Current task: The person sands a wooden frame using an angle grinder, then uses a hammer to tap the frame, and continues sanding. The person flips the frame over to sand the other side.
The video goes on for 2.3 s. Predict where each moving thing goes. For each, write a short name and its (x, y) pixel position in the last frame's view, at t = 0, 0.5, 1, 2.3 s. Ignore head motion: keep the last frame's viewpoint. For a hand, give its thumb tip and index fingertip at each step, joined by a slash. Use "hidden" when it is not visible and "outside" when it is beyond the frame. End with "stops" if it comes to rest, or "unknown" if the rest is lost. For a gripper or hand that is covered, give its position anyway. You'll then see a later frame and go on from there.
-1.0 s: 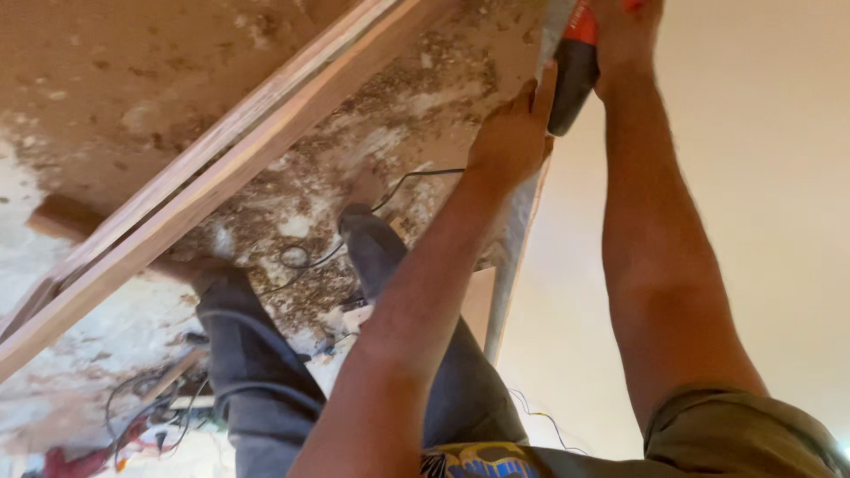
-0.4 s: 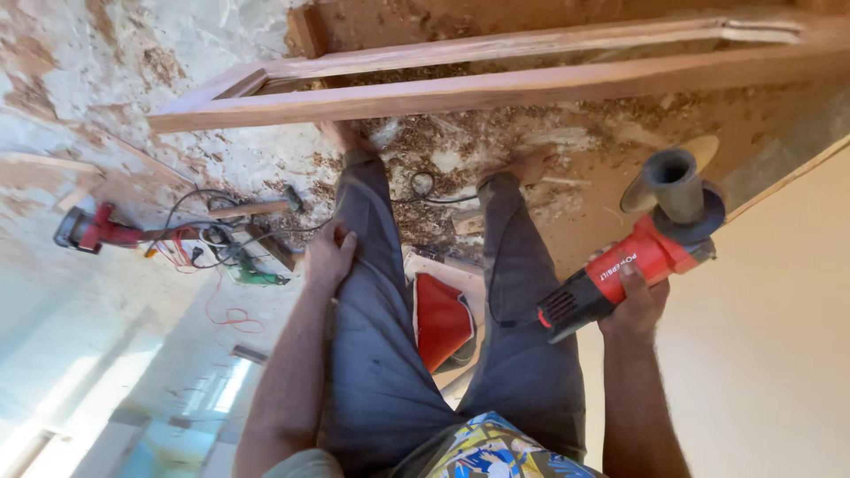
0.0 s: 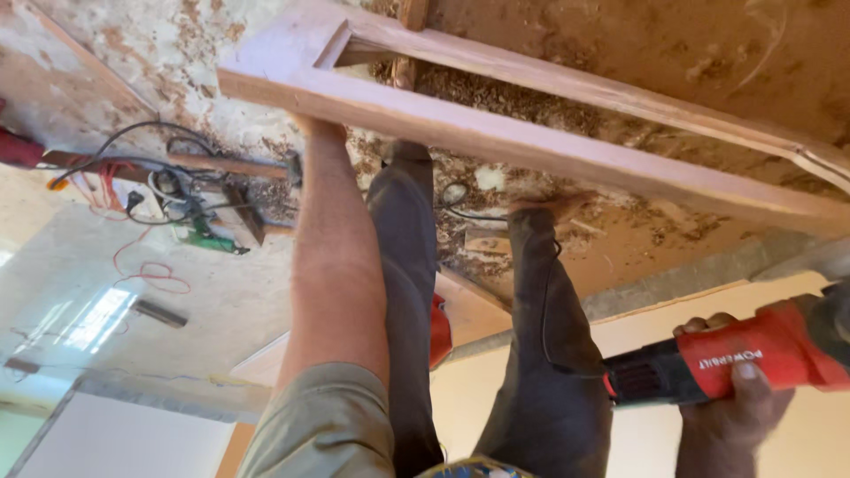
red and black angle grinder: (750, 353) (733, 312) (750, 336) outside
small dark wooden block: hidden (385, 73) (187, 77) hidden
left hand: (300, 67)/(299, 76) (338, 77)/(356, 94) (149, 62)/(168, 62) unknown
right hand: (741, 372)/(751, 329) (745, 320)/(764, 281) (750, 358)/(759, 307) outside

